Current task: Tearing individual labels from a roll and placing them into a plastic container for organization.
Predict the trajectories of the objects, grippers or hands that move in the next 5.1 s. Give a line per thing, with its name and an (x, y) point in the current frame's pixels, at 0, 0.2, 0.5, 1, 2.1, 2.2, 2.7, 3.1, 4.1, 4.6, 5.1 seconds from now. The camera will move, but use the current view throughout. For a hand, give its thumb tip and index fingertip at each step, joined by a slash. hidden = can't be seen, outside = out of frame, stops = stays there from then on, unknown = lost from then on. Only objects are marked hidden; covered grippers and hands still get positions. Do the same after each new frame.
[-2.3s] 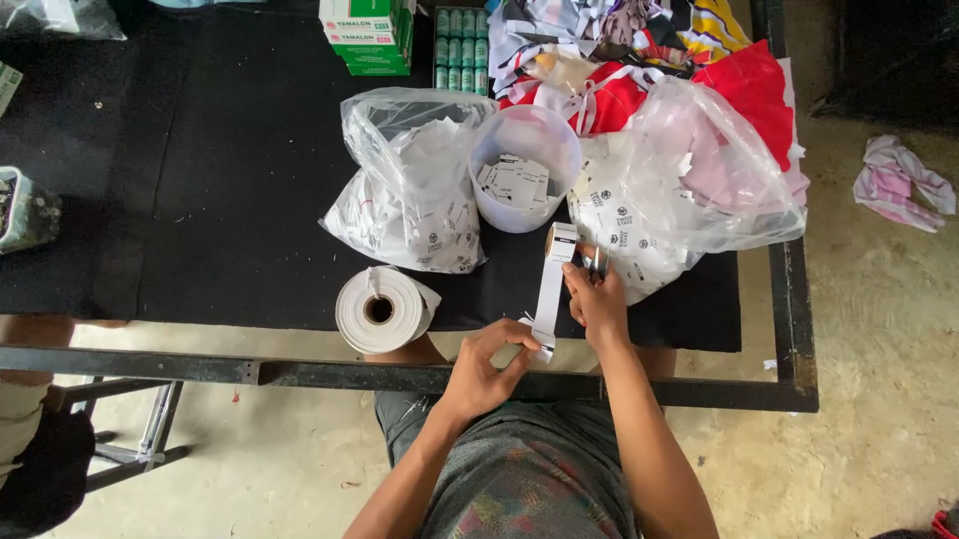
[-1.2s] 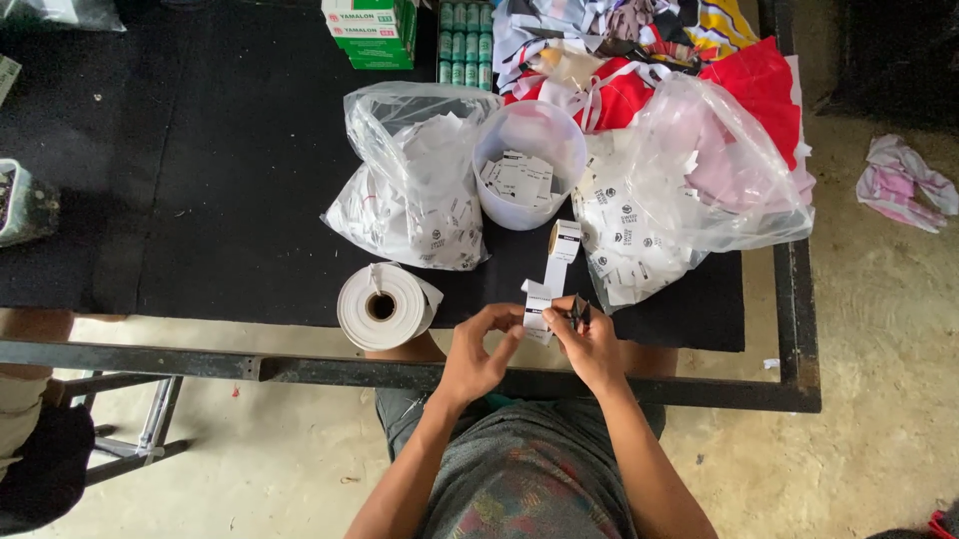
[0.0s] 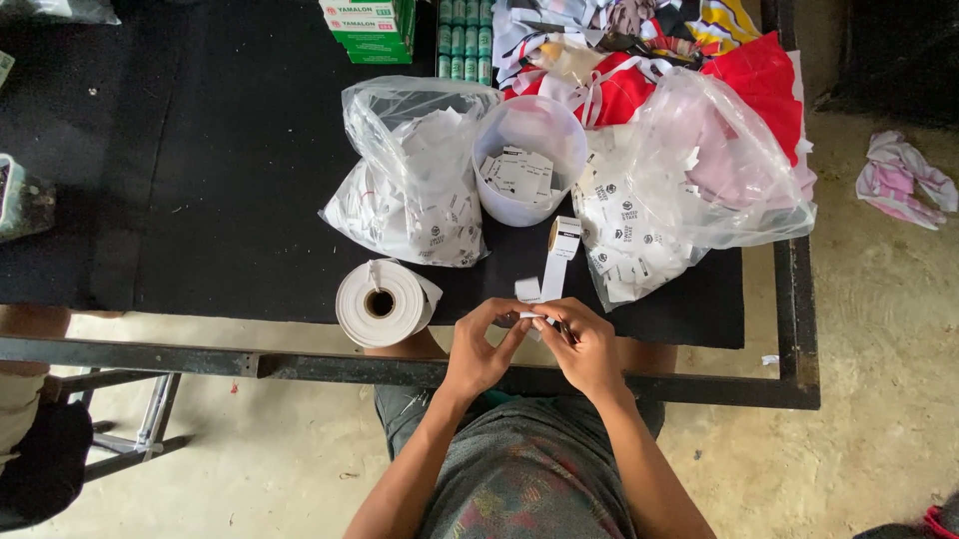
left hand: (531, 319)/(531, 307) (528, 315)/(533, 305) (529, 316)/(533, 308) (527, 314)/(532, 312) (531, 319)/(536, 317) (532, 318)/(536, 318) (504, 299)/(508, 300) (531, 316)/(535, 302) (516, 307)/(522, 304) (531, 315)/(526, 294) (521, 312)/(518, 310)
right hand: (540, 317)/(532, 307) (540, 317)/(532, 307) (542, 315)/(535, 303) (541, 317)/(535, 313) (548, 318)/(543, 321) (550, 318)/(543, 319) (557, 313)/(552, 314) (551, 318)/(548, 317) (543, 316)/(542, 315) stops

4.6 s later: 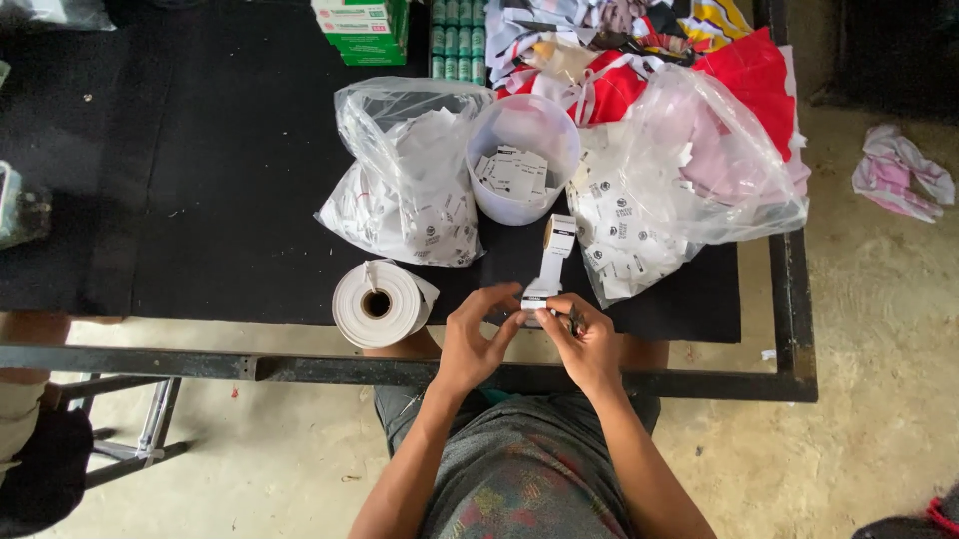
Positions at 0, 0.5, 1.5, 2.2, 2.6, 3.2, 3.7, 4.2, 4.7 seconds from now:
small black thread snips: (571, 322) (557, 325) (549, 332) (537, 325) stops
left hand: (526, 313)/(520, 292) (516, 310)/(513, 309) (526, 322)/(521, 315) (522, 325)/(520, 320) stops
right hand: (539, 311)/(540, 312) (535, 320)/(535, 312) (527, 336)/(524, 322) (533, 334)/(523, 327) stops

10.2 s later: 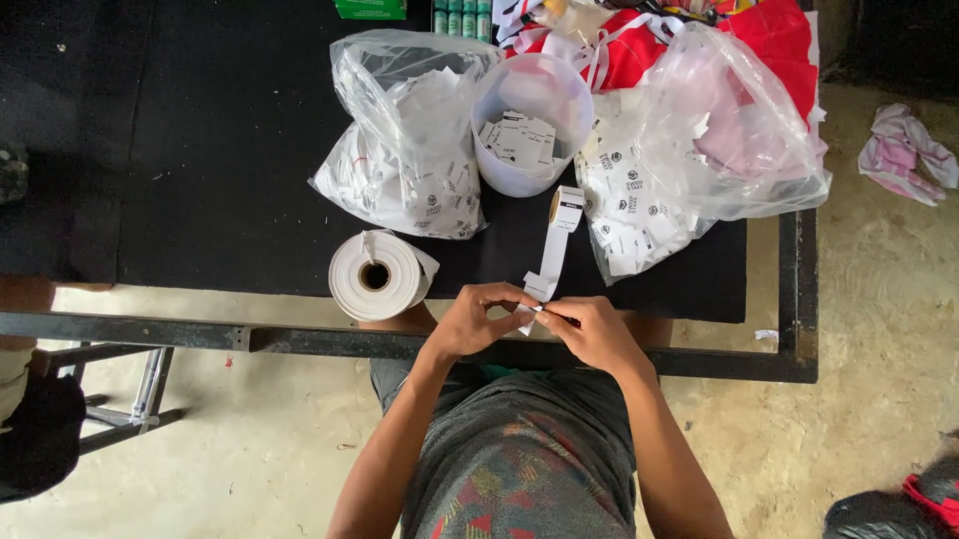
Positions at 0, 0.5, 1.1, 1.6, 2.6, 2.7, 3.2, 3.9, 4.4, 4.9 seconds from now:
small black thread snips: (542, 305) (543, 307) (543, 306) (545, 309) (565, 318) (568, 316) (571, 300) stops
left hand: (534, 317)/(540, 300) (536, 318)/(540, 301) (536, 321)/(540, 304) (537, 323)/(541, 306) (534, 319)/(538, 298) (534, 319)/(538, 299) (536, 313)/(523, 282) (536, 299)/(529, 298) (530, 303)/(530, 296) (530, 291)/(528, 282)
right hand: (540, 314)/(536, 321) (540, 314)/(536, 322) (541, 314)/(539, 328) (538, 313)/(546, 335) (538, 321)/(540, 312) (540, 321)/(544, 316) (541, 301)/(544, 302) (542, 294)/(547, 296) (544, 290)/(546, 295) (556, 300)/(546, 292)

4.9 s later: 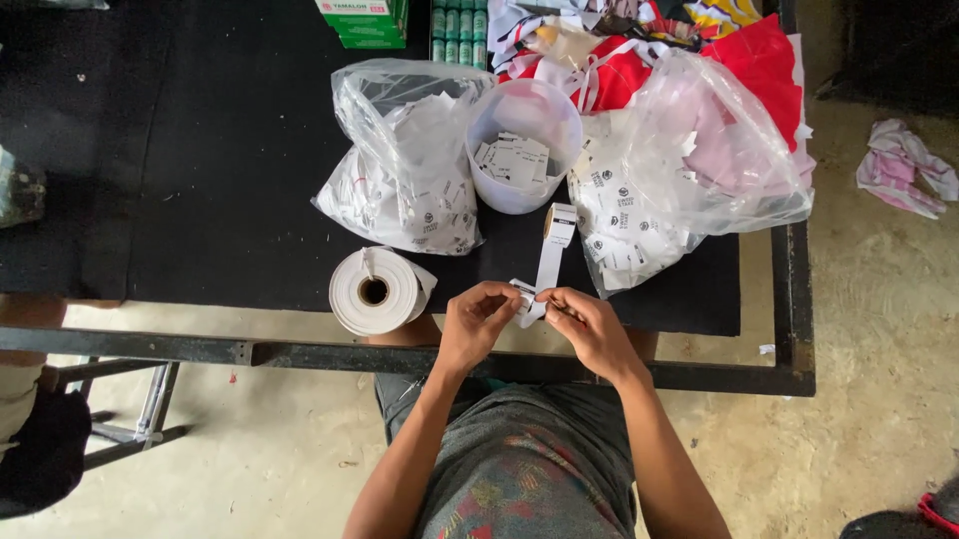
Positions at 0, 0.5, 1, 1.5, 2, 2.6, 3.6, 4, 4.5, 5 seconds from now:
left hand: (523, 303)/(521, 294) (526, 311)/(523, 295) (520, 313)/(518, 294) (523, 318)/(525, 300) stops
right hand: (548, 312)/(539, 304) (537, 320)/(530, 310) (539, 323)/(530, 315) stops

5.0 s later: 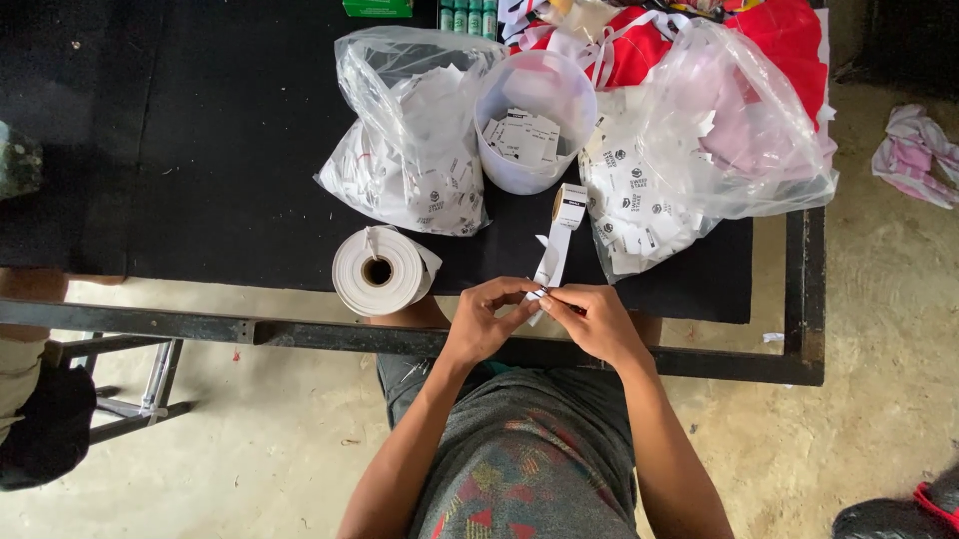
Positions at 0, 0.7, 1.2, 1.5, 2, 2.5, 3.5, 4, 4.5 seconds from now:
small black thread snips: (557, 301) (557, 301) (561, 305) (557, 301) (559, 303) (559, 303) (573, 285) (574, 294) (581, 289)
left hand: (537, 304)/(538, 285) (539, 306)/(540, 286) (536, 304)/(538, 280) (537, 308)/(541, 284) (538, 308)/(542, 285) (538, 307)/(541, 283) (533, 306)/(525, 296) (541, 310)/(538, 311) (531, 301)/(535, 293)

